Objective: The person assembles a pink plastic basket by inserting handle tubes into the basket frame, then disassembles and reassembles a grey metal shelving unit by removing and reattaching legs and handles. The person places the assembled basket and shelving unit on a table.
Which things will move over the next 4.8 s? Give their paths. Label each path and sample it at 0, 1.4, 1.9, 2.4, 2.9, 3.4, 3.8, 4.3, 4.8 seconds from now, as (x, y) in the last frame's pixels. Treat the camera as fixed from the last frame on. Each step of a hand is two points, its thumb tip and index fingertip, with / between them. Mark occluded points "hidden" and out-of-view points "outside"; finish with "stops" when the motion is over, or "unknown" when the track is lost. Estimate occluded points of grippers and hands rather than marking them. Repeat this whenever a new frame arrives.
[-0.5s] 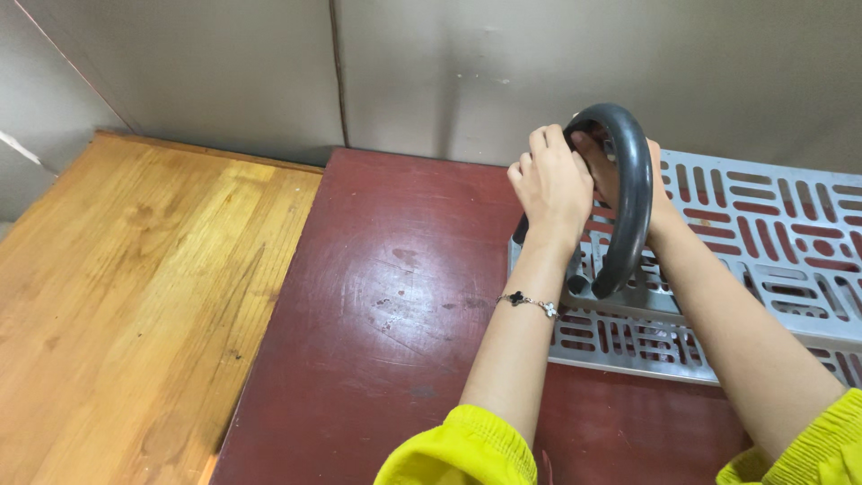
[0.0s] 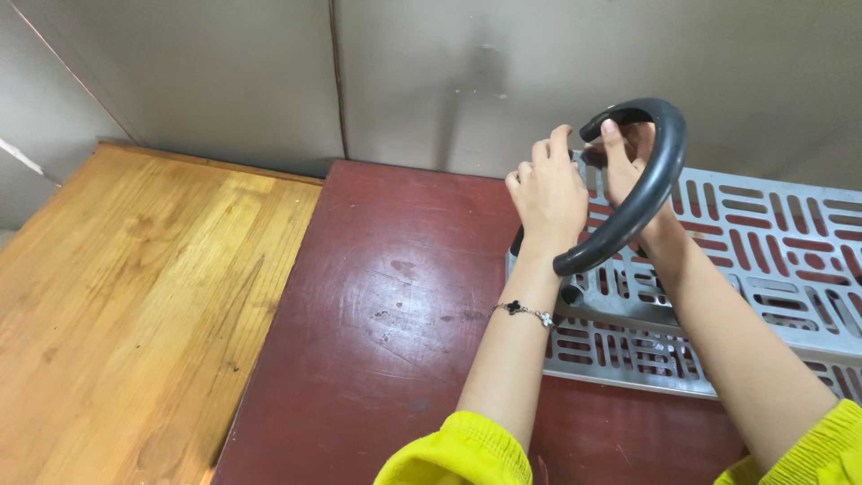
grey two-tier shelving unit: (754, 269) (740, 284) (740, 284) (740, 284) (740, 284) (740, 284) (710, 254) (733, 253) (762, 263)
black curved handle: (660, 168) outside outside (803, 425) (814, 425) stops
left hand: (574, 167)/(565, 128) outside outside (811, 434)/(842, 418) (640, 367)/(627, 349) (515, 302)/(507, 276) (574, 268)/(533, 223) (574, 249)/(548, 212) (563, 244)/(543, 213)
right hand: (608, 123)/(606, 121) outside outside outside (807, 421)/(792, 393) (591, 319)/(569, 292) (589, 283)/(541, 249) (594, 272)/(540, 263) (610, 284)/(579, 289)

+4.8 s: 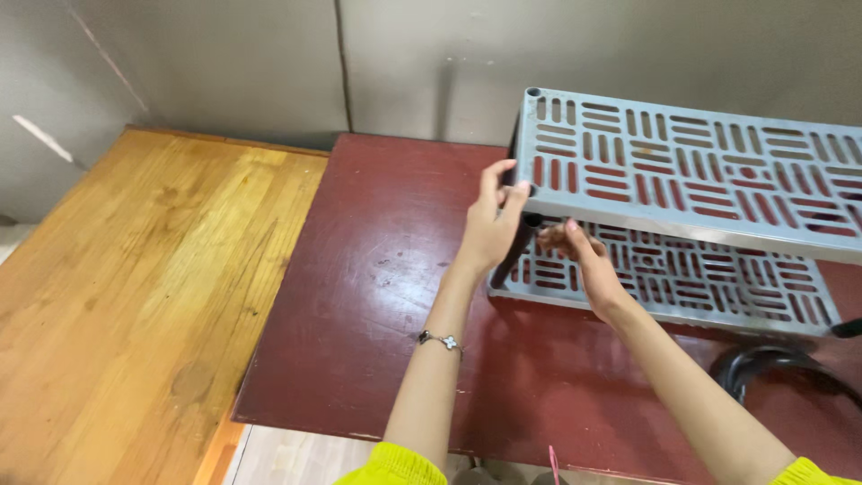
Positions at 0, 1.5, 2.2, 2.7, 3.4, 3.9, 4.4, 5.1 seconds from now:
grey two-tier shelving unit: (707, 213) (632, 226) (633, 215) (630, 215) (584, 212) (567, 209) (562, 204) (524, 234)
black curved handle: (781, 356) (781, 356) (781, 356) (781, 356) (781, 356) (805, 359) outside outside
black curved handle: (752, 356) (752, 356) (752, 356) (752, 356) (752, 356) (770, 356) (860, 346) outside
left hand: (523, 185)/(509, 164) outside outside outside (795, 198)/(765, 214) (767, 195)/(740, 216) (797, 208)/(774, 188) (781, 197)/(742, 214)
right hand: (570, 227)/(546, 236) outside outside outside outside/(854, 307) (825, 378)/(816, 346) outside outside/(792, 247)

